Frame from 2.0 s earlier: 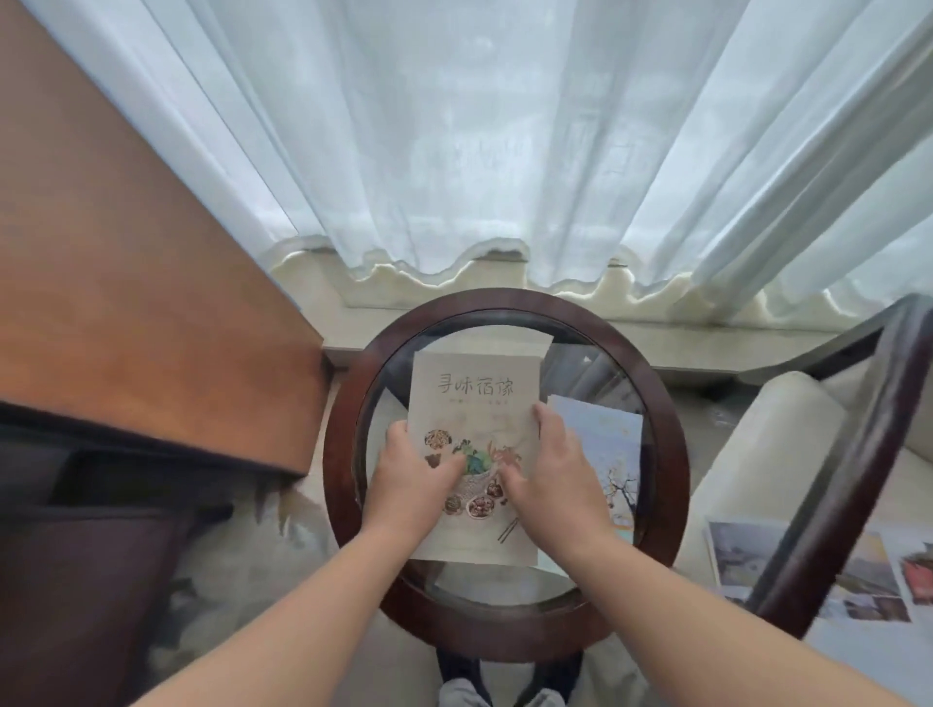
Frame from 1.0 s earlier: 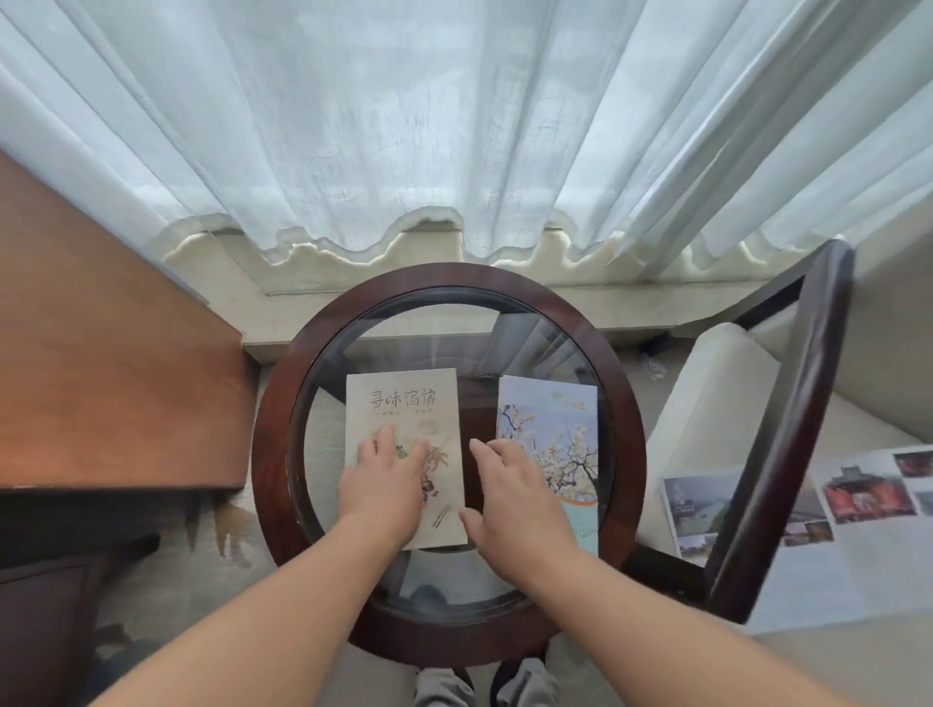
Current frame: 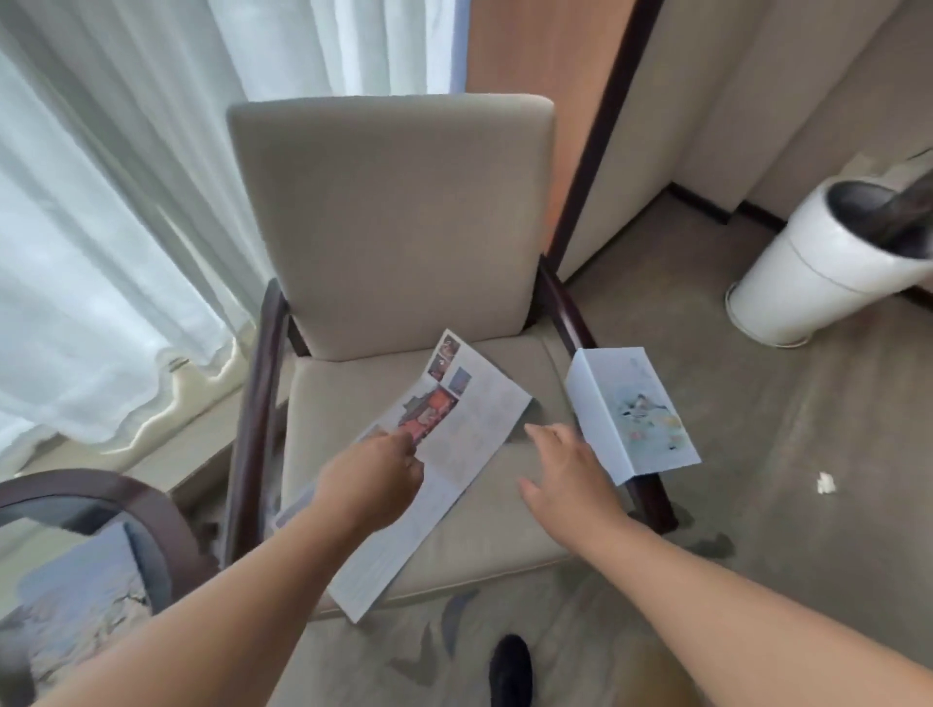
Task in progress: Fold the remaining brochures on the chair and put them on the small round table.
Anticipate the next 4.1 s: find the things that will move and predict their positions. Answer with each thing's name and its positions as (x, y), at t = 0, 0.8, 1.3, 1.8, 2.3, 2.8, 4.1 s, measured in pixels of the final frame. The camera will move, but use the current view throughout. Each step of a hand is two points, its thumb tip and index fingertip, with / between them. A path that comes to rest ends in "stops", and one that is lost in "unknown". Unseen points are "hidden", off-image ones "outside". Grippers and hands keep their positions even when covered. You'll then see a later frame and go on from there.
pale blue illustrated guide brochure: (636, 413) (630, 412) (566, 366) (180, 481) outside outside outside
left hand: (418, 450)/(413, 442) (505, 456)/(494, 449) (505, 426)/(497, 426) (161, 513)/(179, 513) outside outside outside
right hand: (521, 470)/(526, 421) (609, 433)/(623, 412) (585, 395)/(591, 400) (227, 532)/(233, 536) outside outside outside

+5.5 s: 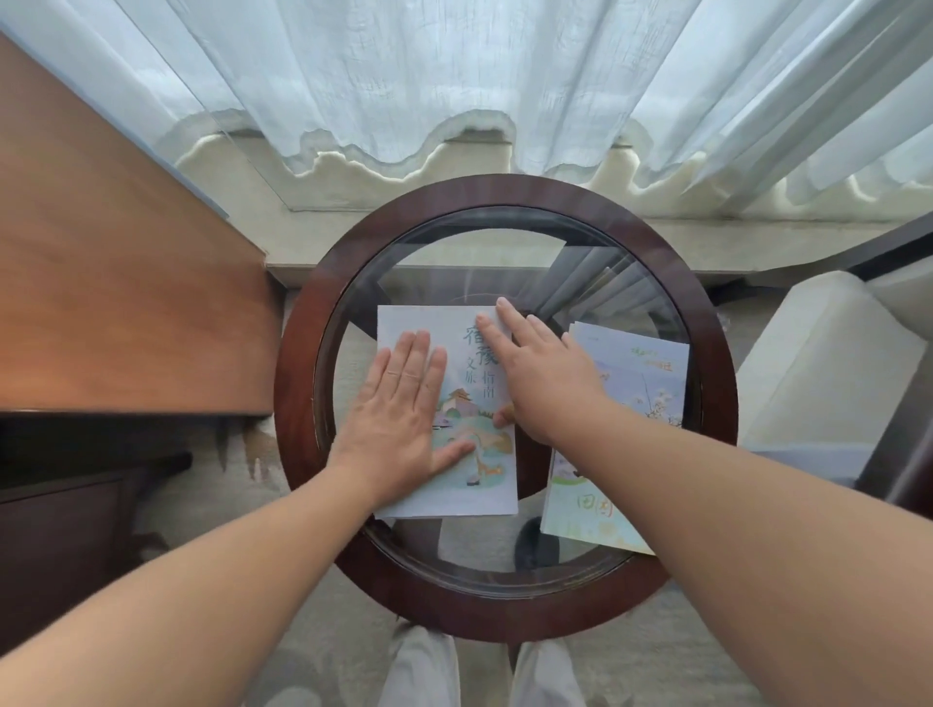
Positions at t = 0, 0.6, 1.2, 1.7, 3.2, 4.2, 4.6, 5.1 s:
horse statue brochure: (816, 466) (816, 466) (816, 466) (816, 466) outside outside (881, 452) (622, 463)
left hand: (472, 434)/(434, 345) (499, 431)/(486, 391) outside outside outside outside outside (698, 529)/(689, 487)
right hand: (494, 412)/(482, 304) (578, 429)/(595, 353) outside outside outside outside outside (887, 483)/(882, 493)

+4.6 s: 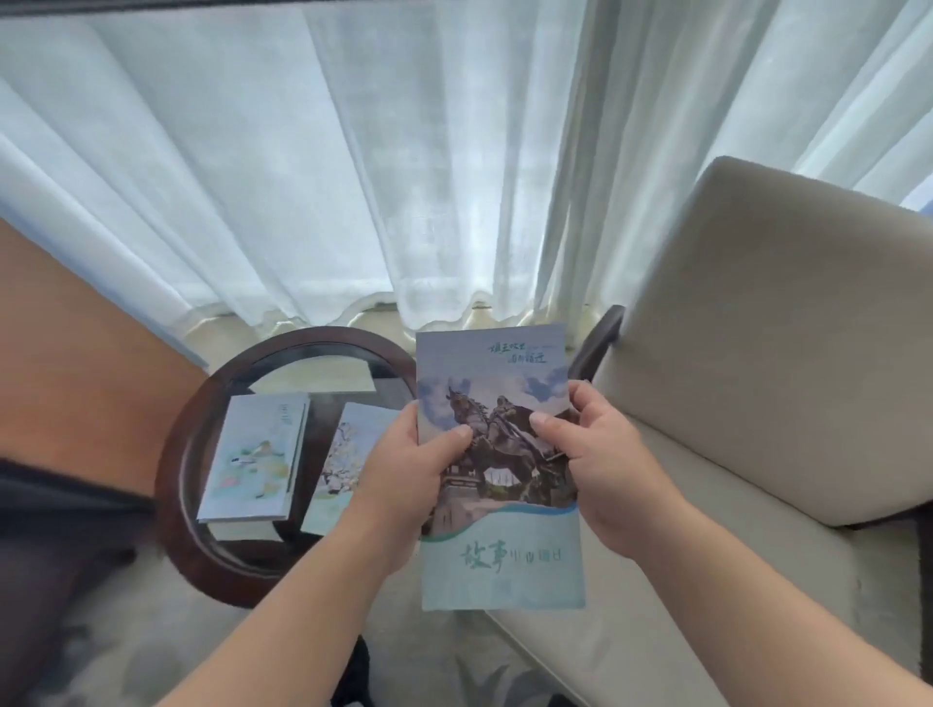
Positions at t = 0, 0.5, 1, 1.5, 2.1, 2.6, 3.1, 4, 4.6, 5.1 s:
horse statue brochure: (499, 466) (329, 482) (372, 479) (378, 478) (374, 481) (377, 482) (377, 481) (385, 483) (365, 465) (280, 461)
left hand: (468, 429)/(473, 405) (264, 452)/(259, 433) (331, 456)/(330, 446) (342, 458)/(335, 439) (371, 458)/(362, 418) (387, 472)/(380, 436) (360, 535)/(358, 492) (335, 456)/(329, 452) (317, 453)/(325, 444) (232, 440)/(223, 439)
right hand: (526, 419)/(523, 395) (342, 430)/(339, 434) (379, 456)/(388, 442) (384, 456)/(392, 443) (384, 468)/(401, 410) (388, 475)/(401, 413) (390, 478)/(403, 413) (383, 465)/(412, 456) (366, 447)/(387, 438) (280, 439)/(293, 429)

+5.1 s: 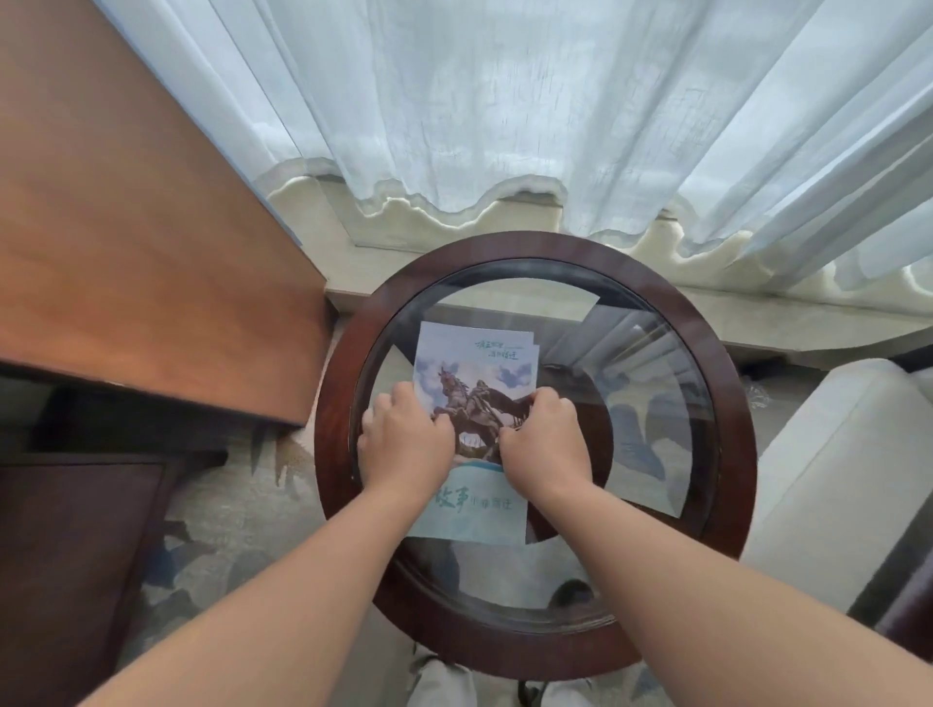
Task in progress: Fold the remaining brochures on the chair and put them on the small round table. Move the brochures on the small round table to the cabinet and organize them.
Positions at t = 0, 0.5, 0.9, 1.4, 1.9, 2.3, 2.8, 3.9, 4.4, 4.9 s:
horse statue brochure: (471, 430) (474, 432) (476, 438) (84, 522) hidden hidden hidden hidden hidden hidden
left hand: (436, 409)/(414, 400) (442, 395)/(400, 404) (448, 413)/(440, 404) (1, 519)/(8, 466) unknown
right hand: (509, 419)/(524, 404) (505, 436)/(530, 415) (509, 435)/(528, 406) (179, 418)/(189, 424) unknown

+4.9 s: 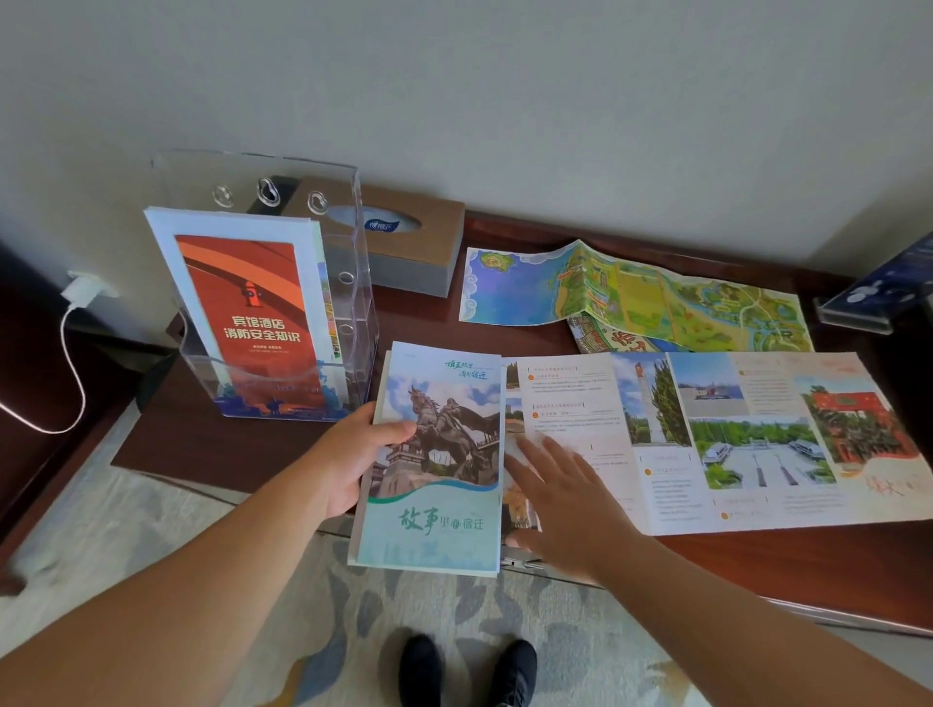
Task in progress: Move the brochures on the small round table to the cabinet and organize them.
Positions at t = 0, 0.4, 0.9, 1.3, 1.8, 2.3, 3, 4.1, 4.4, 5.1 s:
horse statue brochure: (433, 455) (440, 439) (443, 422) (443, 427) (476, 428) (474, 433) (485, 426) stops
pink and red photo brochure: (685, 440) (712, 464) (732, 412) (749, 417) (750, 414) (729, 419) (771, 447) (804, 411) (778, 406) (766, 430)
left hand: (413, 424)/(419, 413) (420, 407)/(427, 395) (422, 390)/(426, 378) (425, 395)/(430, 385) (463, 396)/(462, 391) (468, 356)/(449, 361) (693, 343)/(717, 376) (844, 400)/(848, 362) (790, 388)/(810, 351) (787, 363)/(803, 352)
right hand: (499, 526)/(501, 441) (535, 519)/(532, 460) (678, 466)/(650, 426) (682, 415)/(673, 399) (718, 398)/(705, 375) (686, 406)/(678, 380) (691, 310)/(646, 332) (916, 412)/(895, 387) (913, 390)/(897, 363) (843, 420)/(869, 365)

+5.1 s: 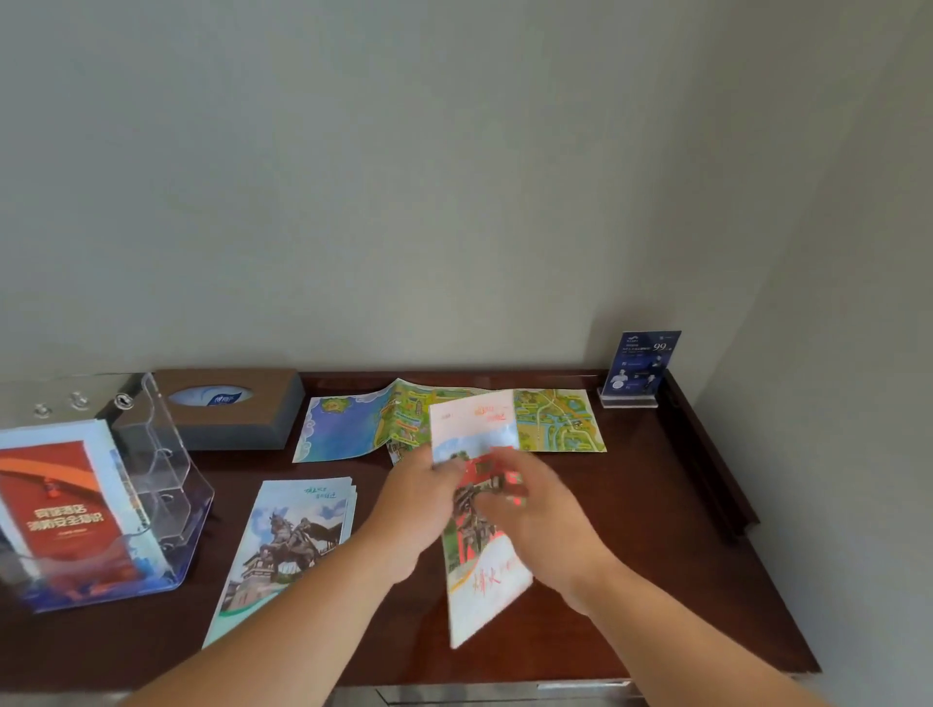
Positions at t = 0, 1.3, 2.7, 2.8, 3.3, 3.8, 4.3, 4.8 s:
pink and red photo brochure: (481, 513) (282, 564) stops
left hand: (459, 458)/(476, 446) (263, 523)/(261, 510) (314, 546)/(316, 507) (325, 573)/(318, 523) (338, 631)/(311, 550) (299, 594)/(280, 524) (344, 623)/(314, 542) (340, 512)/(340, 484)
right hand: (476, 495)/(461, 453) (332, 524)/(342, 504) (319, 548)/(332, 486) (325, 552)/(334, 486) (325, 548)/(334, 485) (323, 559)/(334, 488) (332, 549)/(334, 487) (352, 514)/(357, 468)

